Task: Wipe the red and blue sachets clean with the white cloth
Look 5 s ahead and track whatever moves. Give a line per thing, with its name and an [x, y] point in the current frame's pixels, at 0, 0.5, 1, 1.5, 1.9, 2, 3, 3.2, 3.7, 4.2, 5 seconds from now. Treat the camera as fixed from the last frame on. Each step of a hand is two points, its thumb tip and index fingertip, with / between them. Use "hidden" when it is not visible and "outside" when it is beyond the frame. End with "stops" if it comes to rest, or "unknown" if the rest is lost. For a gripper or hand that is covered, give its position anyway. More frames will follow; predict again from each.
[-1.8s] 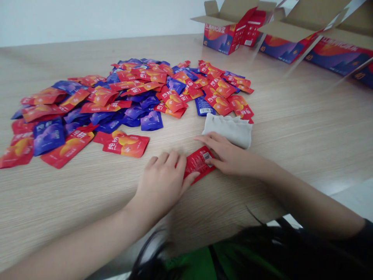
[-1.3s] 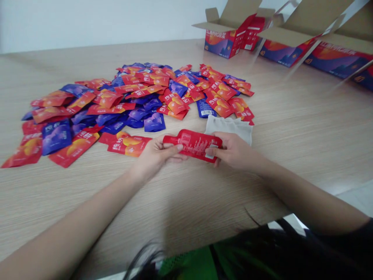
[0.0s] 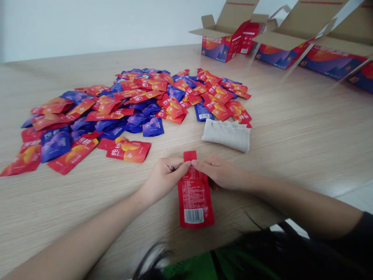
red sachet: [195, 194] [192, 178] [198, 161] [195, 180] [190, 166] [190, 166] [190, 166] [191, 165] [203, 159] [197, 161] [202, 145]
white cloth: [227, 135] [227, 135] [227, 135] [227, 135] [227, 135] [227, 135] [227, 135] [227, 135] [227, 135] [215, 130] [191, 164]
left hand: [194, 163]/[188, 178] [193, 162]/[192, 162] [198, 169]/[189, 187] [192, 161]/[180, 184] [181, 153]/[175, 177] [182, 153]/[176, 178] [184, 154]/[178, 178] [185, 153]/[178, 181] [190, 191]/[184, 202] [189, 188]/[188, 170] [187, 192]/[186, 179]
right hand: [189, 162]/[205, 186] [188, 173]/[196, 178] [191, 162]/[194, 161] [207, 201]/[217, 201] [192, 171]/[206, 182] [192, 171]/[208, 182] [192, 173]/[211, 182] [194, 167]/[208, 176] [211, 147]/[221, 148] [214, 141]/[216, 122] [193, 173]/[181, 152]

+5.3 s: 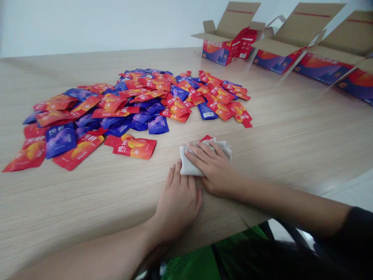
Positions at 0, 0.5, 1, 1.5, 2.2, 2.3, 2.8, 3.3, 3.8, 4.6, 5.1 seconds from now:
red sachet: [205, 140] [198, 156] [194, 164] [198, 138] [198, 136] [197, 157] [196, 163] [206, 136] [200, 154] [194, 165] [199, 156]
white cloth: [202, 158] [215, 136] [203, 146] [200, 152] [200, 149] [207, 138] [201, 145] [200, 149] [208, 132] [204, 149] [207, 136]
right hand: [200, 162]/[190, 144] [200, 155]/[194, 138] [197, 159]/[188, 143] [195, 159]/[186, 144] [193, 163]/[186, 147] [195, 159]/[190, 141] [197, 159]/[189, 146] [200, 159]/[190, 145] [201, 153]/[195, 139] [203, 156]/[195, 142] [201, 157]/[192, 144]

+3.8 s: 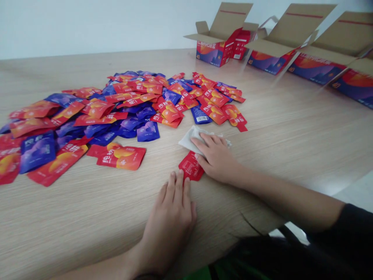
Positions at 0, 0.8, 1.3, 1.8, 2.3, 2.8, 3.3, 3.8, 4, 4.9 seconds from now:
red sachet: [192, 164] [187, 176] [191, 166] [191, 168] [198, 152] [205, 127] [195, 102] [198, 106] stops
white cloth: [200, 141] [196, 159] [199, 145] [197, 148] [212, 132] [233, 116] [223, 132] [221, 134] [221, 133] [225, 135]
blue sachet: [148, 131] [148, 131] [148, 131] [148, 131] [148, 131] [148, 131] [148, 131] [150, 124] [148, 125] [206, 168]
left hand: [190, 200]/[188, 181] [191, 200]/[189, 179] [191, 201]/[189, 179] [191, 201]/[188, 179] [202, 190]/[193, 165] [218, 146]/[215, 128] [206, 119]/[205, 110] [156, 128]/[141, 123] [152, 134]/[145, 126] [184, 137]/[193, 145]
right hand: [194, 162]/[188, 147] [196, 166]/[187, 150] [194, 166]/[185, 153] [196, 164]/[185, 153] [213, 138]/[203, 129] [241, 119]/[230, 110] [228, 137]/[216, 127] [225, 144]/[213, 133] [225, 144]/[213, 133] [228, 144]/[216, 133]

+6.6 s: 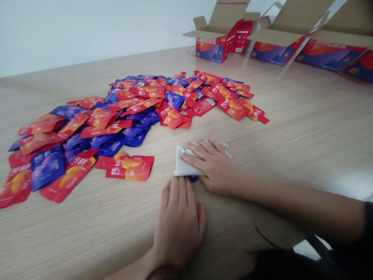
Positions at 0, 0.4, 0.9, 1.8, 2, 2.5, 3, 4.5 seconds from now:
white cloth: [199, 159] [207, 146] [203, 152] [206, 142] [200, 160] [208, 150] [203, 159] [209, 145]
blue sachet: [194, 177] [193, 165] [194, 172] [195, 166] [193, 180] [196, 171] [191, 179] [194, 169]
left hand: [198, 200]/[189, 177] [197, 201]/[191, 178] [198, 204]/[194, 182] [200, 207]/[193, 184] [200, 209]/[191, 185] [204, 210]/[198, 181] [206, 210]/[195, 183] [203, 215]/[192, 185]
right hand: [196, 167]/[183, 150] [197, 165]/[188, 147] [198, 166]/[186, 150] [198, 164]/[187, 148] [197, 168]/[184, 154] [202, 166]/[192, 152] [197, 173]/[186, 156] [196, 167]/[188, 151]

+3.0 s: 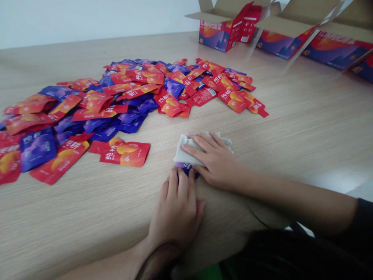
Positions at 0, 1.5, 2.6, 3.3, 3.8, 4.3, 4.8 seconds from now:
white cloth: [200, 149] [207, 136] [201, 143] [196, 155] [208, 134] [218, 125] [220, 125]
blue sachet: [188, 168] [191, 159] [189, 163] [200, 136] [192, 157] [197, 153] [199, 153]
left hand: [200, 198]/[191, 172] [197, 202]/[188, 174] [197, 202]/[189, 174] [198, 202]/[190, 175] [197, 202]/[189, 173] [188, 178]/[181, 173] [196, 163]/[186, 158]
right hand: [194, 163]/[183, 146] [193, 157]/[185, 141] [190, 159]/[182, 144] [189, 162]/[180, 146] [195, 155]/[187, 140] [209, 132]/[205, 119] [217, 135]/[209, 119]

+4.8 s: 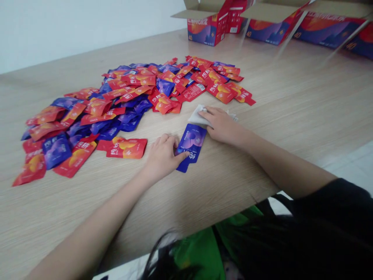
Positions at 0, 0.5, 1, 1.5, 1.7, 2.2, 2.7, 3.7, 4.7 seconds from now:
white cloth: [209, 117] [215, 111] [216, 112] [216, 111] [216, 112] [216, 111] [217, 97] [196, 133] [204, 120]
blue sachet: [191, 144] [200, 137] [217, 145] [207, 144] [204, 145] [209, 143] [199, 141] [187, 146] [190, 139]
left hand: [188, 153]/[179, 149] [178, 145]/[182, 143] [217, 166]/[219, 148] [230, 164]/[226, 143] [229, 163]/[225, 142] [199, 172]/[195, 149] [202, 180]/[192, 155] [201, 180]/[193, 158] [198, 180]/[191, 157]
right hand: [207, 126]/[199, 112] [217, 119]/[207, 108] [216, 119]/[207, 108] [216, 119]/[207, 108] [216, 119]/[207, 107] [214, 118]/[207, 102] [219, 106]/[214, 91] [193, 144]/[183, 131] [199, 140]/[188, 125]

